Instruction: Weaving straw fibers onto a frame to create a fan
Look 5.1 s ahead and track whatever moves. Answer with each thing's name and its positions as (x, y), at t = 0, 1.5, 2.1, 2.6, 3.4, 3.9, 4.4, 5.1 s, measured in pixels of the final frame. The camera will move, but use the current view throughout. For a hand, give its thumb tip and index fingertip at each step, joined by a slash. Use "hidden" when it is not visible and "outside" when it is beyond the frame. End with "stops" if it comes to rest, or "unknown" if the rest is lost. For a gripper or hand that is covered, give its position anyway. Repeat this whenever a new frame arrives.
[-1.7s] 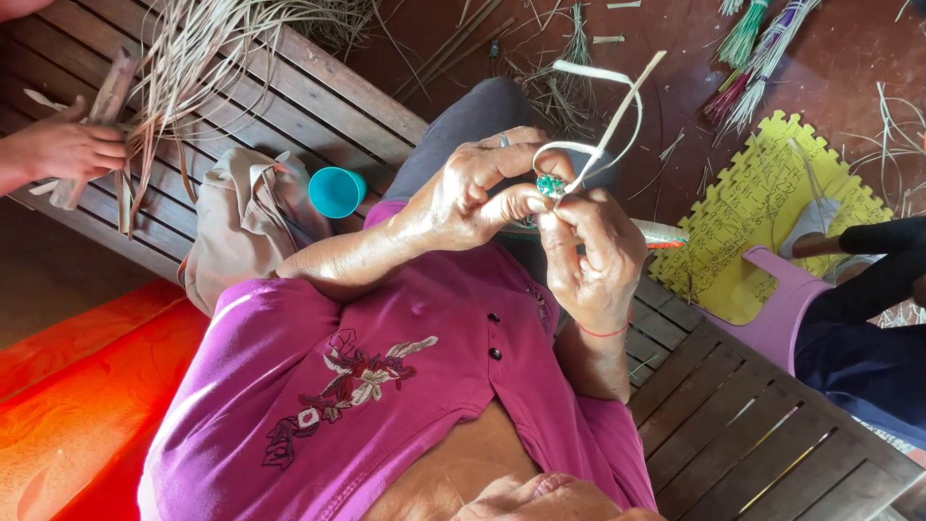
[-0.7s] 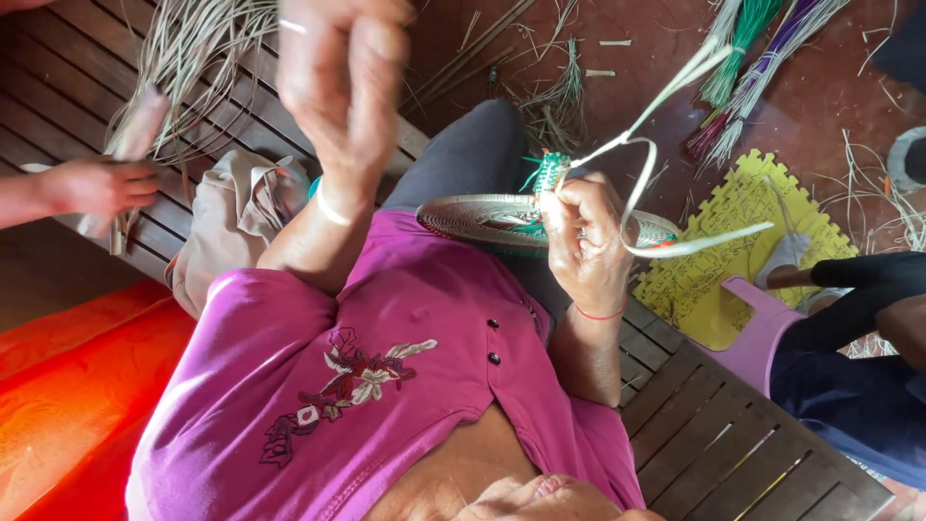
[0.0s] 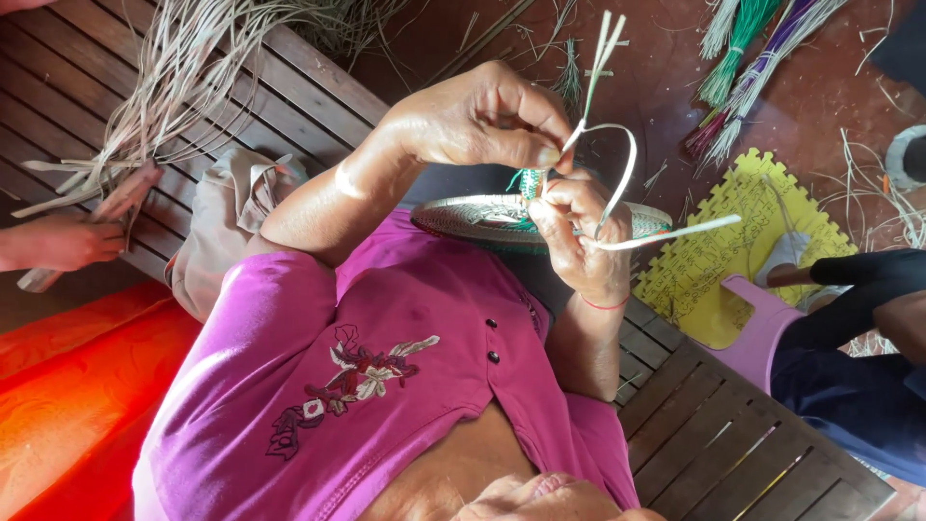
round woven straw fan: (524, 220) (572, 190) (529, 161) (550, 166) (586, 174) (614, 172) (589, 158) (602, 173)
large knife with wooden handle: hidden (681, 338) (681, 338) (681, 338) (629, 356) (611, 366) (770, 349) (615, 311)
left hand: (556, 165)/(568, 168) (591, 107)/(584, 100) (503, 20)/(459, 37) unknown
right hand: (538, 201)/(547, 207) (610, 146)/(599, 152) (618, 248)/(625, 247) (572, 372)/(570, 375) (545, 361)/(559, 375) (549, 366)/(558, 379) (709, 346)/(712, 343) (625, 301)/(622, 297)

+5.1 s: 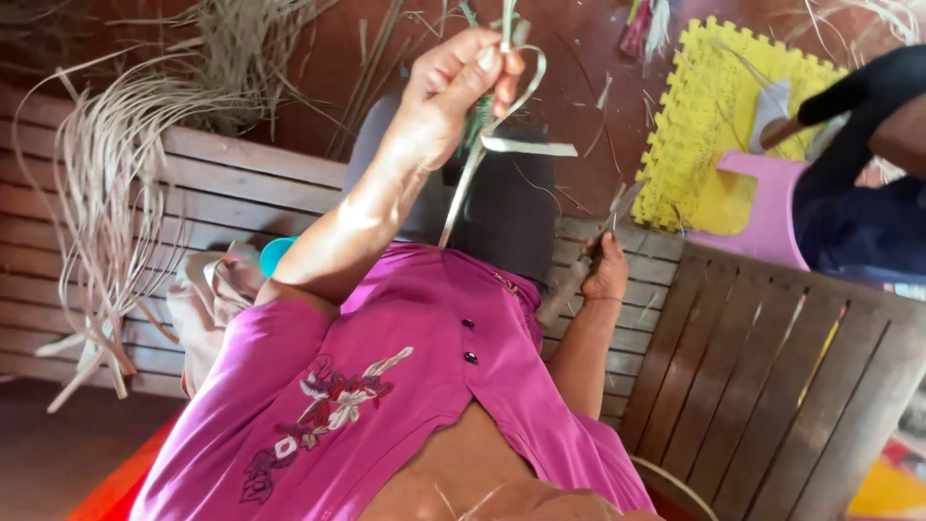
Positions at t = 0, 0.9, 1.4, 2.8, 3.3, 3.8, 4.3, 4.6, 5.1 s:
round woven straw fan: (470, 159) (421, 136) (420, 148) (386, 132) (342, 120) (440, 127) (572, 135) (488, 231) (427, 213)
large knife with wooden handle: (590, 253) (582, 256) (575, 254) (606, 313) (606, 313) (606, 313) hidden hidden hidden
small knife with dark patterned handle: hidden hidden hidden hidden (807, 112) (765, 139) (699, 183) (640, 204) (608, 213)
left hand: (498, 57)/(516, 65) (298, 100)/(309, 97) (296, 109)/(305, 105) (257, 102)/(216, 114) (189, 129)/(207, 142) unknown
right hand: (607, 232)/(604, 228) (590, 232)/(586, 235) (584, 232)/(583, 236) (779, 243)/(770, 225) (818, 131)/(831, 105) (822, 104)/(828, 101) (738, 169)/(740, 134) (650, 193)/(639, 176) (607, 200)/(606, 210)

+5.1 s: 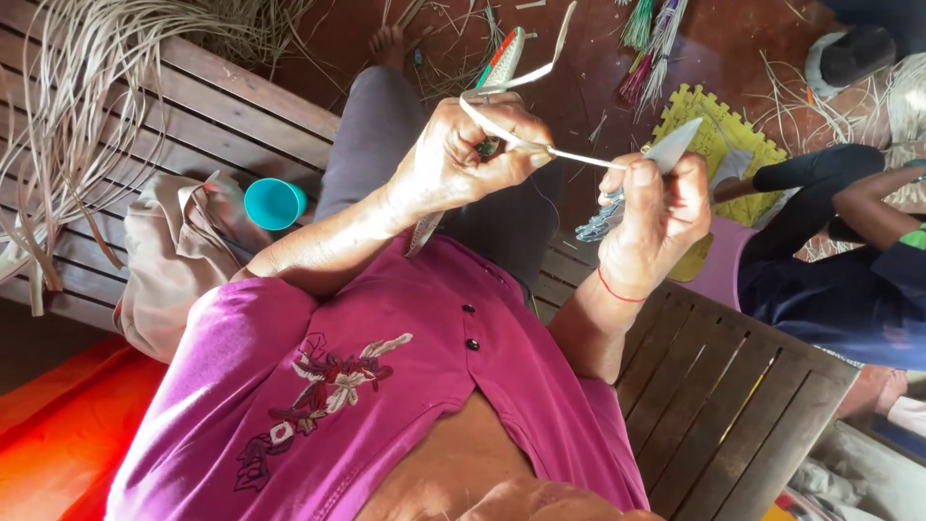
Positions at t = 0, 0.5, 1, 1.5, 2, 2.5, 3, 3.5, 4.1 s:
round woven straw fan: (470, 137) (463, 121) (467, 119) (468, 114) (469, 117) (459, 111) (462, 101) (462, 104) (476, 115)
small knife with dark patterned handle: (637, 181) (624, 179) (606, 180) (620, 184) (616, 174) (598, 173) (603, 170) (606, 170) (590, 177)
left hand: (547, 154)/(551, 152) (526, 113)/(525, 122) (523, 116)/(511, 135) (524, 111)/(516, 132) (527, 116)/(524, 120) (523, 120)/(530, 113) (521, 128)/(532, 119) (523, 135)/(528, 132) (518, 122)/(528, 129)
right hand: (643, 164)/(632, 182) (633, 165)/(625, 180) (602, 175)/(603, 186) (626, 188)/(616, 176) (631, 160)/(608, 182) (611, 160)/(593, 186) (615, 158)/(593, 180) (611, 156)/(597, 173) (598, 170)/(585, 166)

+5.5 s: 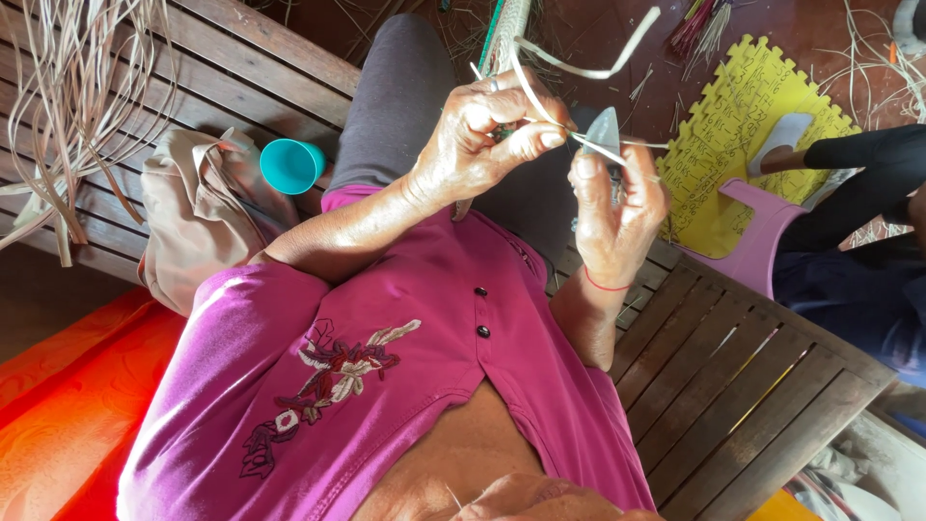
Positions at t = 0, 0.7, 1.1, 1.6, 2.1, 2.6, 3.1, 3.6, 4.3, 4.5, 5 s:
round woven straw fan: (495, 87) (500, 77) (479, 99) (461, 91) (462, 92) (486, 129) (484, 100) (484, 107) (480, 95) stops
small knife with dark patterned handle: (598, 156) (583, 169) (588, 173) (591, 172) (593, 159) (571, 172) (552, 183) (616, 168) (561, 151) (559, 154) (590, 191)
left hand: (560, 137)/(565, 129) (554, 138)/(559, 144) (534, 105)/(534, 116) (518, 78)/(513, 92) (524, 88)/(516, 98) (537, 95)/(526, 109) (544, 93)/(538, 107) (545, 99)/(550, 104) (537, 132)/(545, 139) (538, 137)/(543, 141) (536, 121)/(532, 131)
right hand: (590, 156)/(589, 163) (585, 155)/(565, 181) (588, 163)/(572, 180) (589, 169)/(577, 185) (587, 154)/(585, 172) (555, 176)/(561, 194) (535, 190)/(544, 192) (601, 175)/(616, 181) (563, 140)/(559, 169) (560, 147)/(554, 172) (602, 170)/(580, 187)

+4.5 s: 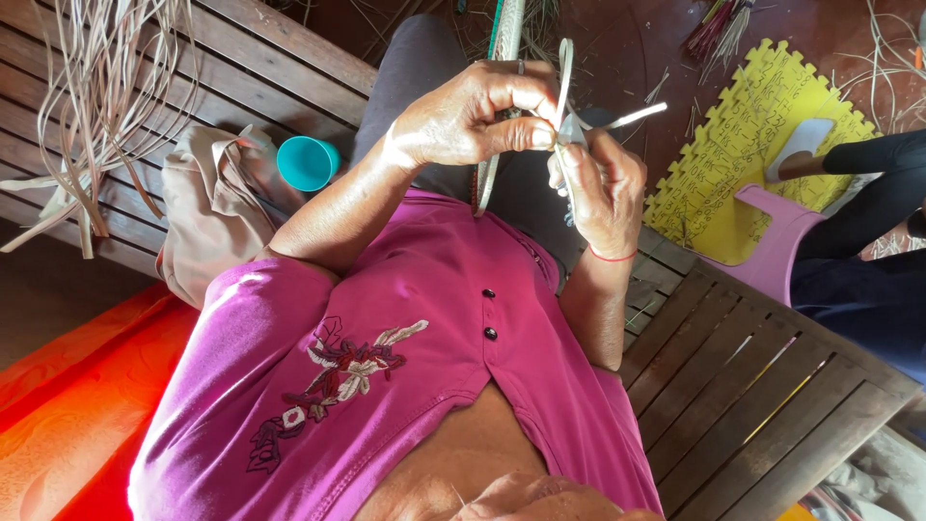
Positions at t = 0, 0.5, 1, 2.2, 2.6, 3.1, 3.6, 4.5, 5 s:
round woven straw fan: (496, 94) (494, 98) (501, 81) (479, 108) (477, 108) (475, 108) (476, 123) (481, 78) (534, 99)
small knife with dark patterned handle: (572, 155) (602, 193) (587, 144) (575, 209) (577, 200) (569, 206) (556, 221) (591, 289) (614, 200)
left hand: (550, 138)/(556, 141) (549, 121)/(545, 131) (558, 161)/(549, 170) (496, 140)/(480, 139) (491, 142)/(477, 138) (486, 137)/(474, 135) (497, 125)/(493, 132) (472, 65)/(466, 76) (477, 123)/(478, 123)
right hand: (573, 147)/(566, 173) (615, 171)/(592, 188) (569, 151)/(601, 177) (565, 206)/(569, 224) (572, 194)/(572, 217) (561, 194)/(569, 227) (558, 240)/(560, 245) (593, 273)/(584, 295) (637, 196)/(602, 199)

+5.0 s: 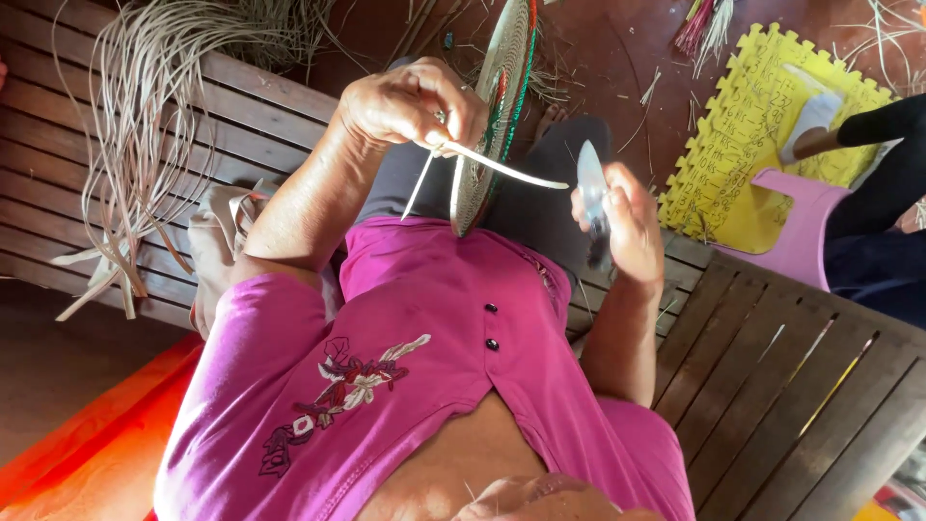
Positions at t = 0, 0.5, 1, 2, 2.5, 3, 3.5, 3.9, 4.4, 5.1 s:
round woven straw fan: (492, 119) (481, 123) (480, 127) (482, 121) (479, 120) (470, 123) (478, 113) (471, 102) (467, 103) (471, 167)
small knife with dark patterned handle: (595, 203) (573, 196) (548, 220) (565, 189) (547, 206) (661, 218) hidden hidden hidden hidden
small awl: hidden hidden hidden hidden hidden hidden hidden hidden (590, 217) (616, 134)
left hand: (441, 148)/(446, 149) (448, 144)/(448, 144) (469, 128)/(467, 132) (456, 118)/(459, 127) (461, 111)/(468, 120) (470, 116)/(466, 124) (472, 151)/(490, 148) (482, 166)/(497, 171) (487, 185)/(508, 187) (445, 95)/(449, 58)
right hand: (613, 195)/(585, 203) (561, 198)/(572, 217) (541, 221)/(546, 236) (554, 185)/(568, 202) (537, 214)/(557, 225) (668, 200)/(649, 221) (588, 283)/(589, 291) (584, 285)/(594, 285) (551, 220)/(567, 172) (676, 55)/(669, 46)

